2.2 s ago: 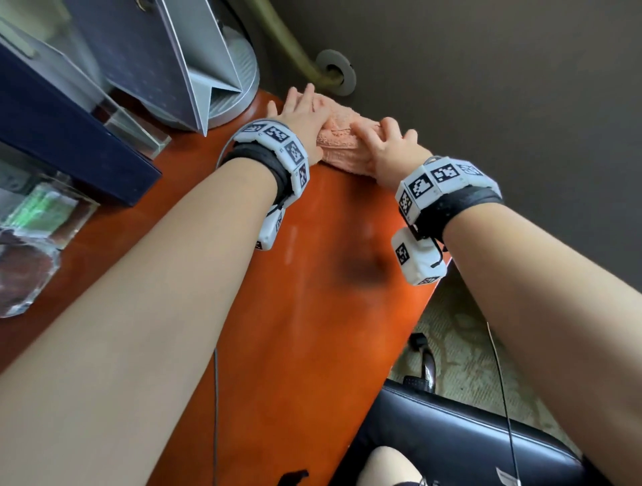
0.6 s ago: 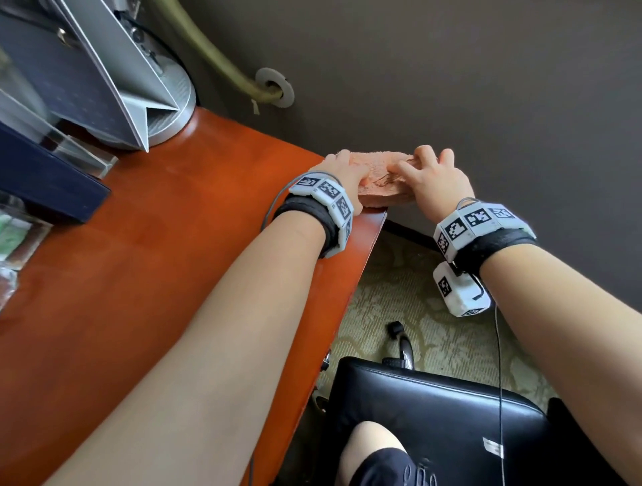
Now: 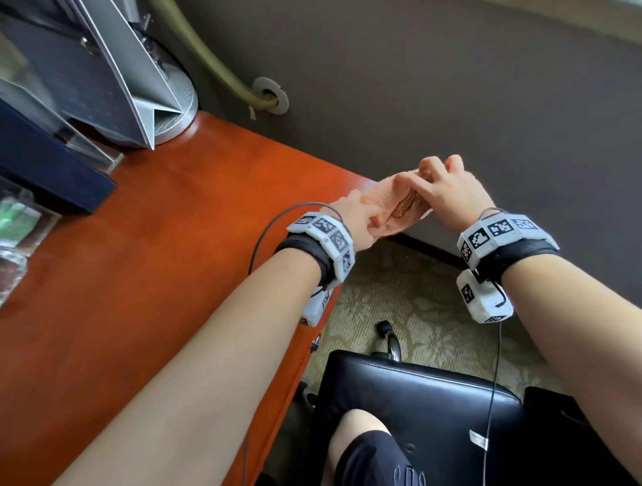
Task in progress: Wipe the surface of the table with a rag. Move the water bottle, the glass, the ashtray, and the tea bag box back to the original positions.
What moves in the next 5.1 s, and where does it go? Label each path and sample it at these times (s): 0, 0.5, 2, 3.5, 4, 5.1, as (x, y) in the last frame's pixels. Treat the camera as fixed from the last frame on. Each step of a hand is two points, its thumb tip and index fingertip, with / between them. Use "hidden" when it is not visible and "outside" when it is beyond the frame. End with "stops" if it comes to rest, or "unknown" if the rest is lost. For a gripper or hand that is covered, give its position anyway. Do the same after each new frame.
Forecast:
peach rag: (395, 204) (357, 226) (338, 239) (309, 285) stops
left hand: (369, 230)/(378, 224) (336, 238)/(337, 204) (328, 262)/(331, 216) outside outside outside
right hand: (440, 198)/(406, 180) (387, 182)/(350, 189) (357, 199)/(357, 206) (47, 241)/(45, 214) outside outside

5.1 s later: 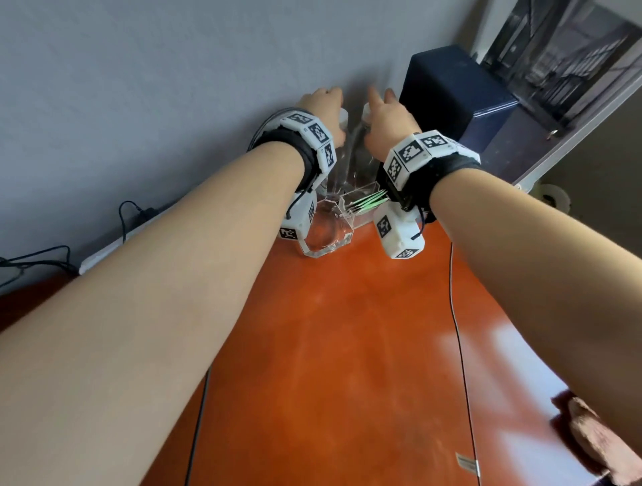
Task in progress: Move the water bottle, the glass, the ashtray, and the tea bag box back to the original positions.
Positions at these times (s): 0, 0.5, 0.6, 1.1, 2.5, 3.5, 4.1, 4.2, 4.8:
clear water bottle with white cap: (339, 155) (338, 159) (339, 157) (331, 101) (65, 289) (46, 383) (57, 379) (58, 379) (40, 399)
clear water bottle with white cap: (364, 150) (366, 157) (368, 154) (375, 107) (134, 344) (36, 426) (41, 415) (37, 418) (36, 422)
left hand: (338, 128)/(335, 104) (338, 131)/(340, 113) (340, 127)/(341, 110) (335, 56)/(337, 18) (19, 230)/outside (10, 368)/(4, 321) (25, 361)/(17, 331) (26, 360)/(19, 325) (28, 374)/outside
right hand: (378, 132)/(373, 91) (380, 131)/(381, 108) (383, 131)/(384, 106) (398, 69)/(396, 28) (157, 203)/(149, 113) (83, 339)/(74, 292) (87, 339)/(85, 303) (86, 342)/(85, 307) (94, 345)/(76, 306)

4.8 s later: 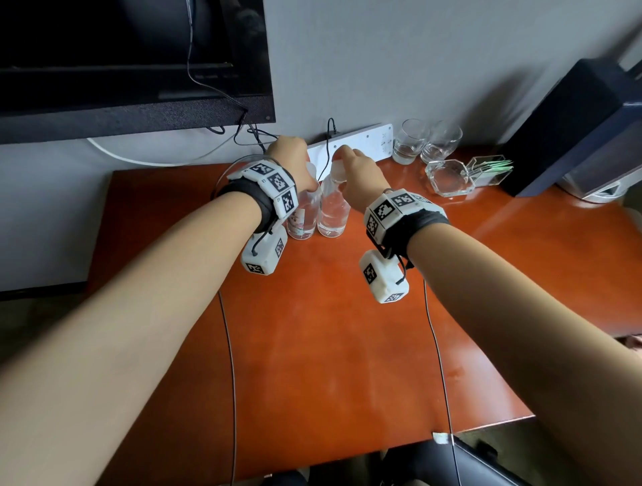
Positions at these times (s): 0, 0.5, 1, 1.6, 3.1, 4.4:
clear drinking glass: (409, 141) (409, 141) (409, 141) (409, 141) (419, 135) (435, 93)
clear drinking glass: (440, 142) (440, 142) (440, 142) (440, 142) (438, 140) (466, 97)
left hand: (313, 185)/(301, 179) (313, 183)/(302, 169) (347, 148)/(350, 132) (415, 138)/(416, 130) (419, 146)/(412, 115) (431, 117)/(421, 76)
right hand: (347, 182)/(338, 158) (345, 183)/(337, 155) (381, 181)/(376, 153) (441, 175)/(450, 160) (433, 141)/(457, 121) (449, 111)/(488, 82)

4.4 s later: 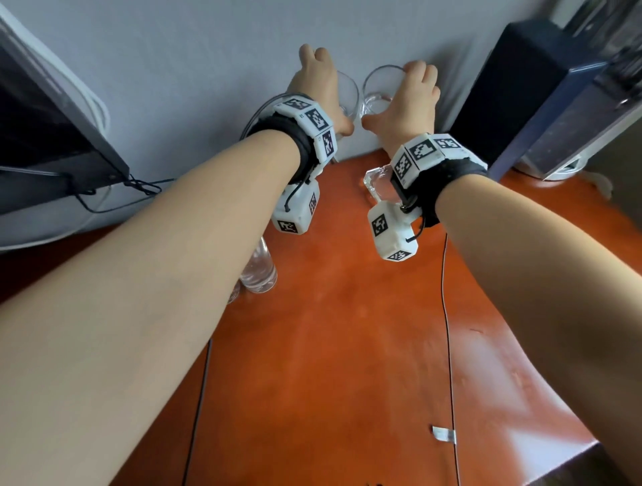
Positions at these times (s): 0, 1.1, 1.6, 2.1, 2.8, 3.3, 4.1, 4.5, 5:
clear drinking glass: (341, 98) (272, 102) (184, 102) (240, 160) (289, 231) (297, 259) (304, 260) (306, 281) (306, 281)
clear drinking glass: (382, 95) (346, 97) (290, 124) (320, 163) (336, 238) (340, 248) (336, 241) (344, 253) (344, 253)
left hand: (345, 128)/(321, 78) (291, 142)/(256, 65) (232, 148)/(185, 60) (274, 180)/(237, 111) (288, 229)/(298, 198) (295, 242)/(302, 226) (306, 255)/(293, 226) (332, 257)/(316, 214) (396, 213)/(385, 185)
right hand: (365, 116)/(404, 72) (326, 129)/(373, 64) (273, 159)/(308, 84) (309, 187)/(337, 121) (323, 254)/(349, 207) (341, 263)/(346, 218) (341, 254)/(345, 205) (366, 256)/(371, 202) (427, 233)/(431, 201)

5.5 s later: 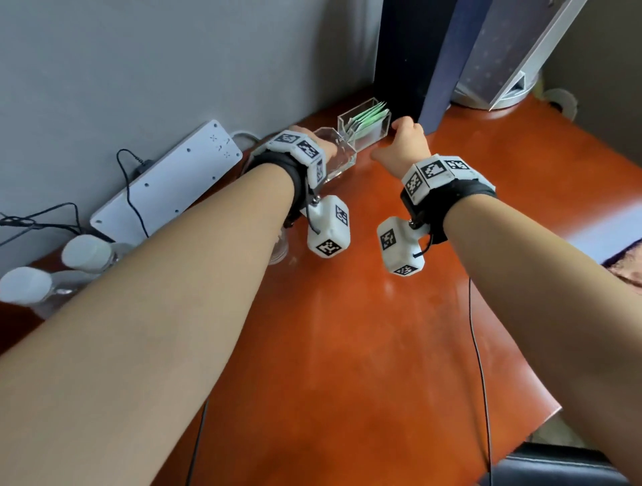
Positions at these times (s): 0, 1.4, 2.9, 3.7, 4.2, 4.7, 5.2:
octagonal glass ashtray: (334, 153) (330, 152) (236, 54) (203, 179) (234, 266) (232, 332) (242, 331)
clear box of green tea bags: (364, 124) (357, 134) (318, 40) (289, 164) (315, 238) (292, 289) (270, 291)
left hand: (340, 154)/(307, 154) (337, 180)/(304, 126) (250, 116)/(154, 2) (228, 244)/(143, 145) (245, 331)/(184, 242) (236, 379)/(196, 306) (245, 376)/(213, 307)
right hand: (372, 148)/(396, 124) (367, 124)/(352, 108) (342, 35)/outside (312, 165)/(289, 107) (323, 249)/(306, 195) (305, 296)/(256, 251) (292, 288)/(255, 253)

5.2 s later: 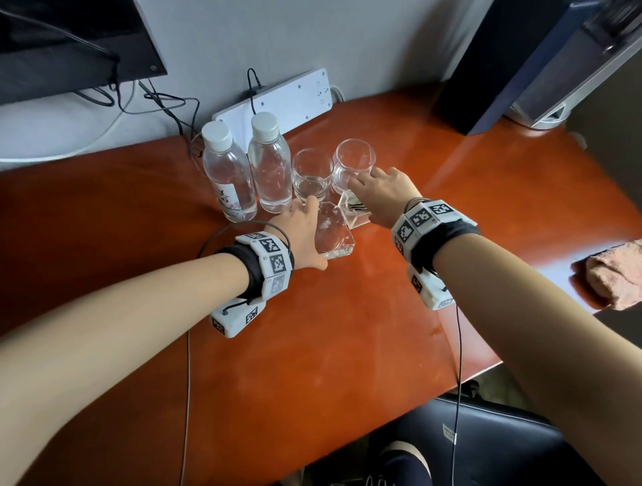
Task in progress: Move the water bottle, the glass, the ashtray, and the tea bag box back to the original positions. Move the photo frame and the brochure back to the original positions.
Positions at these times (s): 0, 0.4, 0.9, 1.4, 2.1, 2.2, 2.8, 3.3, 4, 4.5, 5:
clear box of green tea bags: (356, 207) (353, 213) (369, 211) (369, 211) (369, 211) (369, 211) (369, 211) (369, 211) (369, 211) hidden hidden
left hand: (326, 264)/(310, 208) (326, 261)/(308, 213) (323, 262)/(308, 214) (327, 257)/(312, 204) (366, 156)/(359, 141) (382, 135)/(378, 121) (473, 20)/(469, 11) outside (574, 87)/(584, 82) (560, 98)/(554, 95) (541, 89)/(530, 89)
right hand: (374, 208)/(353, 175) (372, 207)/(354, 188) (383, 211)/(364, 188) (399, 223)/(401, 202) (430, 190)/(431, 172) (440, 179)/(441, 162) (526, 103)/(529, 88) (610, 68)/(609, 60) (634, 74)/(629, 77) (613, 60)/(618, 64) (607, 58)/(605, 61)

